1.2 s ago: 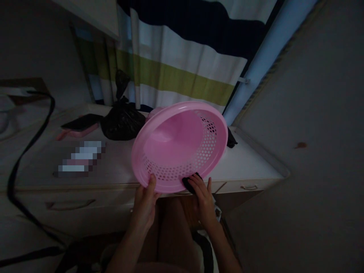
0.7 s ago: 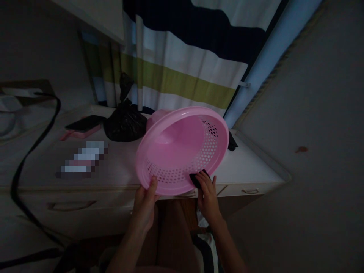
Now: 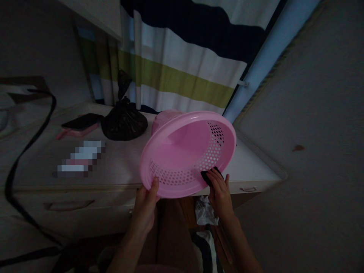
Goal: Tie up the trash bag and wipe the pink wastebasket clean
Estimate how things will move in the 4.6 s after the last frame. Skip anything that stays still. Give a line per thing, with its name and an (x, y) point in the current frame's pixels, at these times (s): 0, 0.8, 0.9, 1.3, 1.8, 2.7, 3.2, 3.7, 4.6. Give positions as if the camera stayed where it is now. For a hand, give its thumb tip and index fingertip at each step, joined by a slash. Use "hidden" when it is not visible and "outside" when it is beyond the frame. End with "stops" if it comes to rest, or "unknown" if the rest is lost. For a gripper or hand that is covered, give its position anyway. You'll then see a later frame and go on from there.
pink plastic wastebasket: (187, 153) (186, 137) (184, 137) (181, 141) (189, 153) (179, 142) stops
black wiping cloth: (209, 175) (178, 188) (178, 188) (181, 188) (223, 159) (194, 183) (167, 185) (175, 188) (168, 188)
left hand: (159, 177)/(160, 173) (159, 176)/(166, 176) (163, 174)/(170, 175) (169, 174)/(169, 170) (168, 179)/(162, 172) (161, 174)/(155, 165) (160, 175)/(159, 171) (163, 174)/(161, 170) (158, 173)/(159, 170)
right hand: (213, 187)/(205, 175) (180, 195)/(176, 182) (181, 195)/(177, 182) (185, 196)/(180, 182) (225, 170)/(219, 158) (196, 195)/(195, 179) (173, 207)/(172, 183) (182, 199)/(177, 184) (174, 198)/(168, 184)

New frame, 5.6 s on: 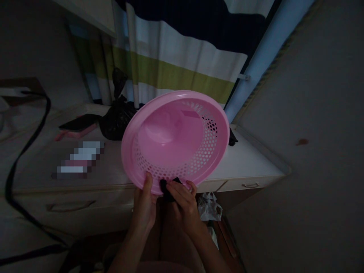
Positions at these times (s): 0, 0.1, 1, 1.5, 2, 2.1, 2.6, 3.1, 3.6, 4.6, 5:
pink plastic wastebasket: (175, 142) (173, 141) (176, 144) (174, 142) (174, 146) (176, 147) (173, 146) (173, 141) (166, 138) (178, 143) (172, 143)
black wiping cloth: (168, 189) (169, 189) (160, 193) (155, 192) (173, 193) (173, 193) (186, 188) (186, 186) (174, 187) (167, 189) (179, 189)
left hand: (152, 172)/(152, 165) (151, 172)/(150, 165) (151, 175)/(155, 172) (147, 174)/(156, 177) (142, 175)/(150, 170) (146, 174)/(152, 169) (144, 171)/(148, 165) (141, 166)/(143, 164) (158, 173)/(162, 168) (160, 178)/(164, 175) (154, 176)/(155, 170)
right hand: (175, 199)/(166, 186) (178, 198)/(168, 186) (165, 203)/(159, 189) (159, 201)/(150, 191) (179, 203)/(170, 192) (178, 203)/(169, 191) (191, 198)/(183, 185) (189, 194)/(183, 183) (178, 195)/(171, 183) (175, 201)/(168, 184) (186, 199)/(178, 186)

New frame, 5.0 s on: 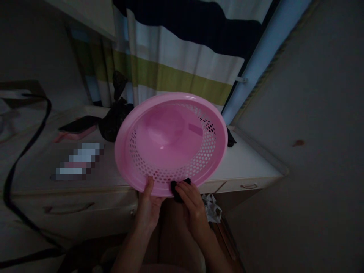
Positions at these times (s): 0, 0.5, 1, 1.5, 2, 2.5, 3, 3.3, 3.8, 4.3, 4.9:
pink plastic wastebasket: (171, 144) (179, 147) (181, 148) (178, 148) (180, 151) (178, 153) (181, 154) (177, 152) (171, 143) (164, 142) (178, 146)
black wiping cloth: (178, 190) (165, 193) (194, 185) (167, 192) (186, 189) (190, 191) (173, 197) (191, 189) (181, 188) (173, 192) (176, 193)
left hand: (154, 177)/(155, 170) (159, 178)/(161, 174) (159, 177)/(153, 169) (156, 177)/(155, 172) (156, 176)/(152, 171) (150, 177)/(149, 172) (154, 177)/(153, 172) (150, 176)/(148, 170) (140, 173)/(144, 175) (158, 180)/(167, 176) (160, 179)/(166, 176)
right hand: (186, 199)/(177, 186) (172, 205)/(166, 190) (199, 195)/(191, 184) (175, 205)/(168, 191) (192, 198)/(184, 186) (196, 202)/(187, 190) (182, 208)/(173, 200) (195, 199)/(187, 192) (186, 199)/(179, 190) (178, 202)/(171, 192) (181, 205)/(174, 192)

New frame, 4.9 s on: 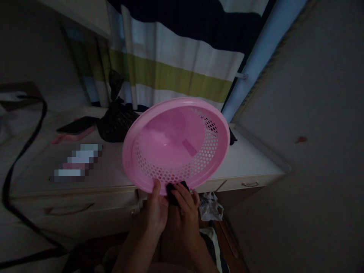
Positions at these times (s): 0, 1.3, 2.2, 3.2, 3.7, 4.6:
pink plastic wastebasket: (176, 146) (173, 152) (175, 152) (172, 152) (171, 152) (174, 150)
black wiping cloth: (175, 193) (194, 183) (203, 174) (195, 178) (199, 181) (176, 196)
left hand: (158, 179)/(165, 176) (150, 181)/(147, 175) (149, 178)/(148, 174) (145, 179)/(145, 175) (147, 180)/(146, 175) (146, 184)/(145, 182)
right hand: (180, 204)/(173, 192) (199, 192)/(190, 184) (208, 185)/(198, 177) (201, 188)/(190, 178) (204, 192)/(193, 181) (179, 202)/(175, 191)

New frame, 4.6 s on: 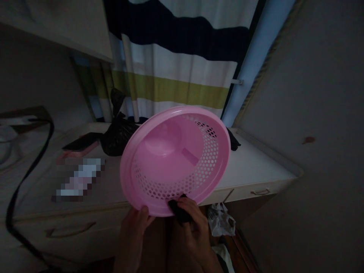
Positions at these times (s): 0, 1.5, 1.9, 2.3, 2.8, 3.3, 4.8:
pink plastic wastebasket: (175, 160) (192, 176) (192, 176) (185, 177) (177, 159) (171, 155) (179, 165)
black wiping cloth: (180, 210) hidden (168, 180) (166, 175) (154, 161) (149, 162) (163, 164)
left hand: (147, 199)/(147, 196) (165, 224)/(159, 211) (167, 225)/(161, 212) (159, 226)/(156, 217) (148, 180)/(145, 177) (138, 166)/(138, 166) (140, 183)/(138, 179)

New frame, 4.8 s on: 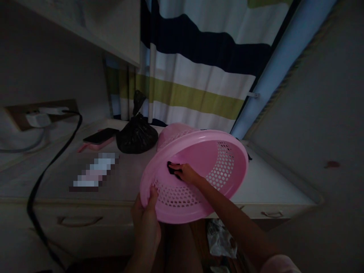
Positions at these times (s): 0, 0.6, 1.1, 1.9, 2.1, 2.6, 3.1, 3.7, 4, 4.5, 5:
black wiping cloth: (173, 168) (174, 164) (174, 169) (176, 169) (174, 169) (174, 178) (178, 170) (174, 175) (175, 177) (173, 179) (182, 169)
right hand: (176, 173)/(168, 165) (178, 168)/(169, 163) (178, 170)/(169, 166) (178, 171)/(172, 169) (173, 168)/(170, 169) (175, 182)/(170, 180) (179, 174)/(174, 168) (178, 182)/(170, 167) (180, 184)/(168, 173) (178, 186)/(168, 177) (181, 174)/(179, 169)

